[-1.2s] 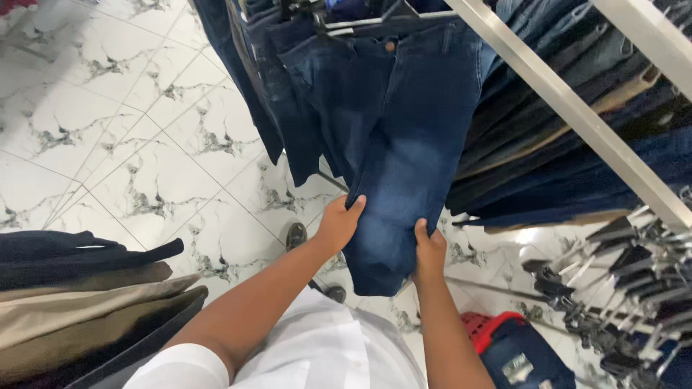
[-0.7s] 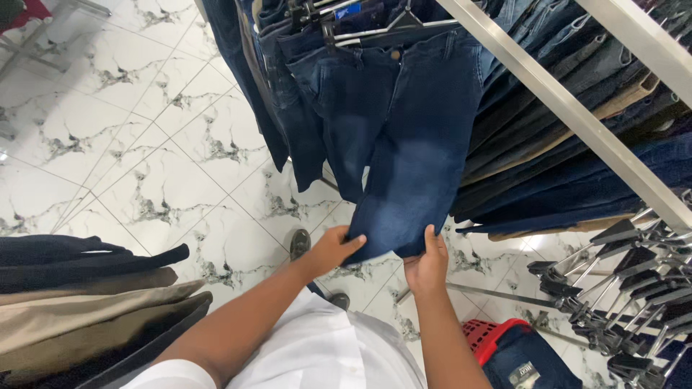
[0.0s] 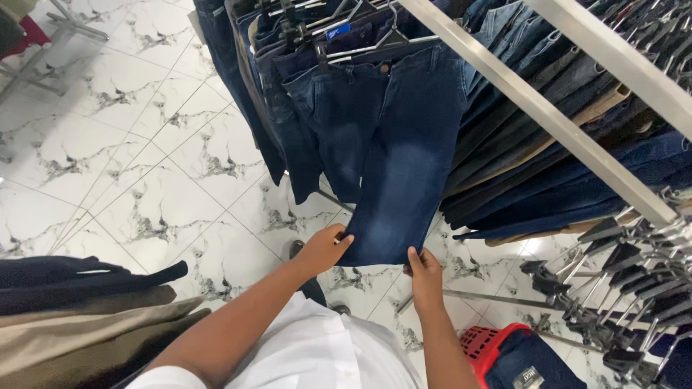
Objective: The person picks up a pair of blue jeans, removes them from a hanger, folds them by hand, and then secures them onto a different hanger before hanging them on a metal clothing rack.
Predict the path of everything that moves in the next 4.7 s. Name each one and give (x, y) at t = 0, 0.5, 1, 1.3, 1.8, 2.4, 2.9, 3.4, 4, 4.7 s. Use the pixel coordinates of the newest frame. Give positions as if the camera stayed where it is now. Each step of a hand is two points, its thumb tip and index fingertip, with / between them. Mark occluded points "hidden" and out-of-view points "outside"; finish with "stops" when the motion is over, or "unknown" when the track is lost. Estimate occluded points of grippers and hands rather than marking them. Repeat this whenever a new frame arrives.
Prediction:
faded blue jeans on a clip hanger: (384, 146) (392, 129) (366, 111) (363, 101) (356, 100) (360, 114) (356, 90) (361, 80) (386, 94) (386, 94)
left hand: (350, 234)/(346, 229) (341, 155)/(350, 158) (332, 119)/(321, 120) (335, 110)/(331, 115) (305, 114)/(301, 108) (269, 101)/(273, 99) (331, 119)/(329, 121) (305, 113)/(292, 110) (451, 180)/(447, 188) (539, 259)/(539, 255)
right hand: (411, 248)/(408, 261) (411, 218)/(415, 210) (418, 120)/(417, 128) (420, 93)/(414, 94) (429, 95)/(429, 91) (429, 119)/(434, 116) (363, 113)/(360, 111) (426, 94)/(427, 92) (416, 206)/(407, 205) (592, 376)/(595, 368)

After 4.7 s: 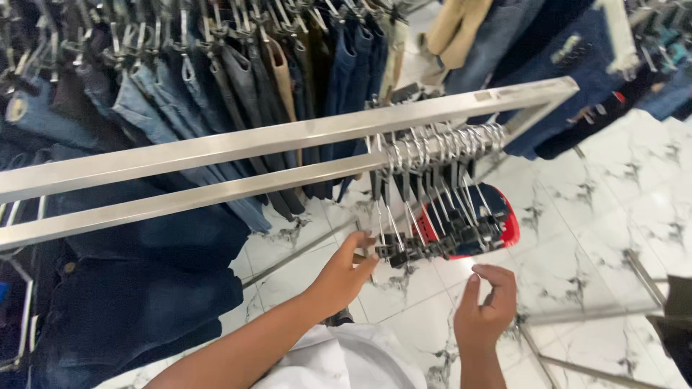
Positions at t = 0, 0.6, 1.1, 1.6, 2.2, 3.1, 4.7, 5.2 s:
black and metal clip hanger: (377, 200) (357, 197) (356, 191) (336, 233) (358, 324) (554, 360) hidden hidden
folded dark blue jeans with tags: (476, 211) (476, 211) (476, 211) (476, 211) (476, 211) (476, 211) (486, 210) (495, 201)
left hand: (376, 255)/(375, 237) (369, 248)/(368, 250) (353, 238)/(357, 250) (316, 293)/(317, 308) (332, 364)/(348, 353) (489, 360)/(489, 361) (456, 214)/(445, 203) (470, 227)/(458, 228)
right hand: (474, 275)/(470, 267) (393, 274)/(393, 251) (399, 268)/(396, 248) (395, 282)/(391, 261) (356, 327)/(355, 322) (536, 360)/(532, 350) unknown

